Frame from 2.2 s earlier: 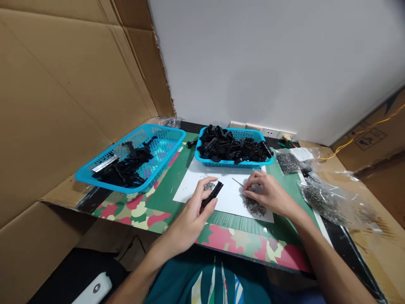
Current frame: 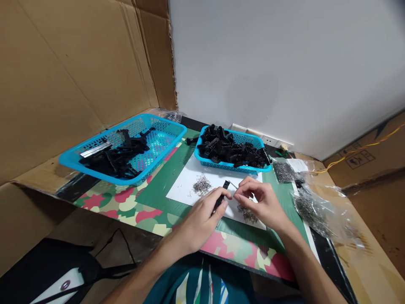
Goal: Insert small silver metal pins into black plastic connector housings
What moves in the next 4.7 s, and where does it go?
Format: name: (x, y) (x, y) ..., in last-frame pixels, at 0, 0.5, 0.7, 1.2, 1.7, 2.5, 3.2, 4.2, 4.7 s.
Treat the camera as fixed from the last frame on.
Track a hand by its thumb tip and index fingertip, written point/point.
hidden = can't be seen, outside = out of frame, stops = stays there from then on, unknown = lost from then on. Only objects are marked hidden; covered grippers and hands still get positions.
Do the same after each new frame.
black plastic connector housing: (221, 194) (228, 202) (229, 202) stops
thin pointed metal tool: (234, 186) (234, 186) (234, 186) (234, 186) (234, 186) (234, 186) (243, 187) (239, 197) (242, 186)
left hand: (229, 201)/(233, 200) (230, 209)/(236, 199) (230, 210)/(234, 207) (231, 211)/(231, 210) (229, 209)/(231, 203) (229, 208)/(230, 204) (230, 210)/(232, 199) stops
right hand: (234, 194)/(235, 198) (238, 194)/(242, 202) (237, 196)/(239, 202) (238, 198)/(239, 204) (236, 196)/(241, 204) (239, 189)/(240, 190) (243, 184)/(239, 186) (237, 198)/(237, 203) (245, 187)/(238, 188)

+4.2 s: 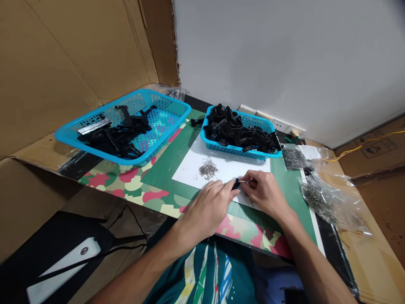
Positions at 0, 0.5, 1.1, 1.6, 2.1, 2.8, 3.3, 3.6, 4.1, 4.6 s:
black plastic connector housing: (235, 185) (236, 184) (236, 184) (237, 183) (232, 175) (204, 159) (201, 159) (210, 162) (210, 163) (213, 163)
thin pointed metal tool: (244, 181) (249, 170) (245, 175) (245, 175) (256, 160) hidden hidden hidden hidden (239, 169)
left hand: (237, 193)/(237, 183) (237, 194)/(237, 184) (235, 192)/(238, 183) (234, 188)/(239, 186) (230, 180)/(233, 173) (204, 166)/(206, 175) (206, 169)/(210, 171) (217, 175)/(217, 177) (218, 176)/(217, 182) (214, 175)/(219, 180)
right hand: (242, 181)/(242, 187) (252, 171)/(244, 172) (243, 170)/(247, 175) (243, 172)/(247, 177) (253, 165)/(250, 163) (226, 175)/(221, 176) (220, 176)/(219, 180) (222, 174)/(224, 178) (222, 177)/(221, 181) (229, 180)/(228, 183)

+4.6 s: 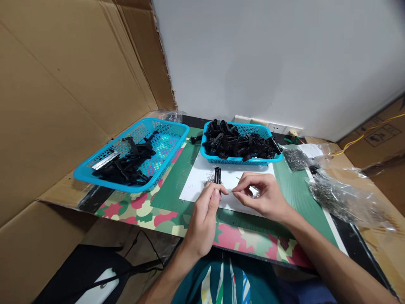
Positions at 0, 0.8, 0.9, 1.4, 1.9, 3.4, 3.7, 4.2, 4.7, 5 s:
black plastic connector housing: (217, 178) (226, 187) (226, 186) (227, 187) (230, 187) (238, 195) (234, 198) (233, 199) (231, 203) (230, 202)
thin pointed metal tool: (242, 182) (242, 182) (242, 182) (242, 182) (242, 182) (246, 168) (236, 178) (240, 179) (240, 183) (237, 189)
left hand: (220, 190)/(225, 194) (227, 199)/(223, 176) (227, 199)/(224, 176) (227, 200)/(224, 176) (228, 199)/(231, 177) (232, 202)/(238, 194) (231, 202)/(237, 199) (231, 202)/(236, 200) (232, 202)/(236, 201) (230, 202)/(234, 203)
right hand: (234, 193)/(234, 197) (236, 200)/(235, 206) (236, 199)/(236, 206) (236, 200)/(237, 208) (236, 203)/(232, 208) (247, 178)/(247, 176) (235, 188)/(237, 179) (234, 190)/(236, 188) (237, 194)/(236, 193) (237, 196)/(233, 197)

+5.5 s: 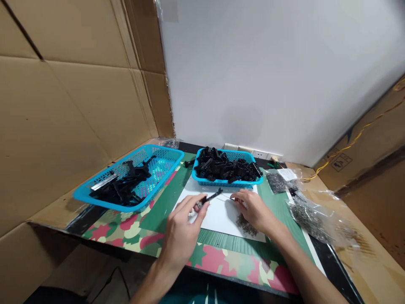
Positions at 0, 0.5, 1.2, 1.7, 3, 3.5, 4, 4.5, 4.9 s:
black plastic connector housing: (213, 197) (193, 159) (213, 150) (218, 155) hidden hidden hidden hidden hidden
black plastic connector housing: hidden hidden hidden hidden hidden hidden (133, 165) (187, 190) (220, 211)
thin pointed metal tool: (232, 200) (229, 210) stops
left hand: (207, 204)/(208, 198) (200, 157)/(202, 155) (219, 141)/(217, 138) (219, 152)/(220, 151) (151, 171)/(143, 171) (146, 169)/(144, 168) (144, 154)/(135, 156) (178, 187)/(178, 184) (221, 207)/(223, 202)
right hand: (236, 201)/(229, 201) (232, 202)/(228, 205) (248, 191)/(243, 193) (253, 197)/(248, 200) (254, 200)/(251, 201) (253, 201)/(253, 201) (251, 202)/(249, 200) (245, 205)/(244, 205) (239, 209)/(239, 210)

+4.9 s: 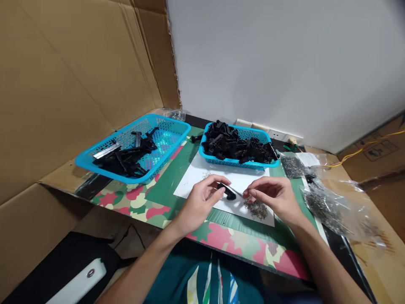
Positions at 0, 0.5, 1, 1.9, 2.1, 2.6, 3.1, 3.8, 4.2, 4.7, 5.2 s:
black plastic connector housing: (227, 192) (220, 192) (225, 197) (223, 198) (226, 204) (232, 202) (234, 203) (233, 201) (231, 199) (226, 200) (227, 200)
thin pointed metal tool: (237, 193) (237, 193) (237, 193) (237, 193) (237, 193) (237, 193) (237, 193) (237, 193) (237, 193) (238, 180) (235, 190)
left hand: (228, 187)/(231, 182) (225, 179)/(228, 178) (245, 196)/(238, 202) (230, 201)/(230, 192) (231, 205)/(231, 203) (231, 209)/(230, 210) (232, 210)/(231, 211) (232, 210)/(232, 209) (229, 205)/(231, 206) (226, 204)/(230, 199) (227, 206)/(230, 199)
right hand: (249, 192)/(248, 193) (244, 195)/(244, 191) (240, 197)/(238, 194) (249, 189)/(250, 194) (244, 198)/(245, 204) (242, 202)/(245, 209) (242, 203)/(246, 210) (239, 199)/(242, 208) (240, 190)/(240, 192) (239, 180)/(234, 180) (231, 190)/(237, 191)

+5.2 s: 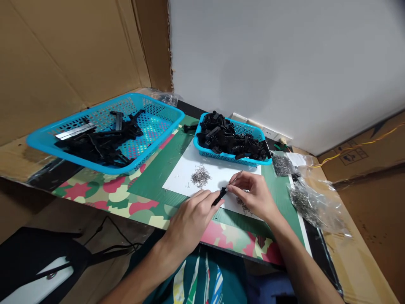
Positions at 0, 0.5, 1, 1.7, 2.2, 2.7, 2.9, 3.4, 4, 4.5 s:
black plastic connector housing: (220, 196) (220, 196) (211, 188) (194, 173) (194, 172) (195, 172) (194, 173) (196, 173) (201, 177) (196, 174)
thin pointed metal tool: (230, 186) (230, 186) (234, 176) hidden hidden hidden (222, 193) (222, 193) hidden hidden
left hand: (220, 202)/(223, 195) (221, 202)/(224, 196) (213, 189)/(218, 184) (193, 183)/(202, 178) (197, 185)/(205, 183) (199, 186)/(207, 184) (199, 186)/(207, 184) (203, 188)/(207, 185) (205, 190)/(207, 191) (204, 185)/(203, 189)
right hand: (226, 186)/(231, 187) (228, 186)/(231, 188) (236, 181)/(229, 177) (212, 179)/(212, 183) (214, 181)/(213, 185) (215, 179)/(213, 184) (215, 178)/(214, 184) (210, 182)/(213, 189) (210, 182)/(212, 190) (214, 181)/(213, 187)

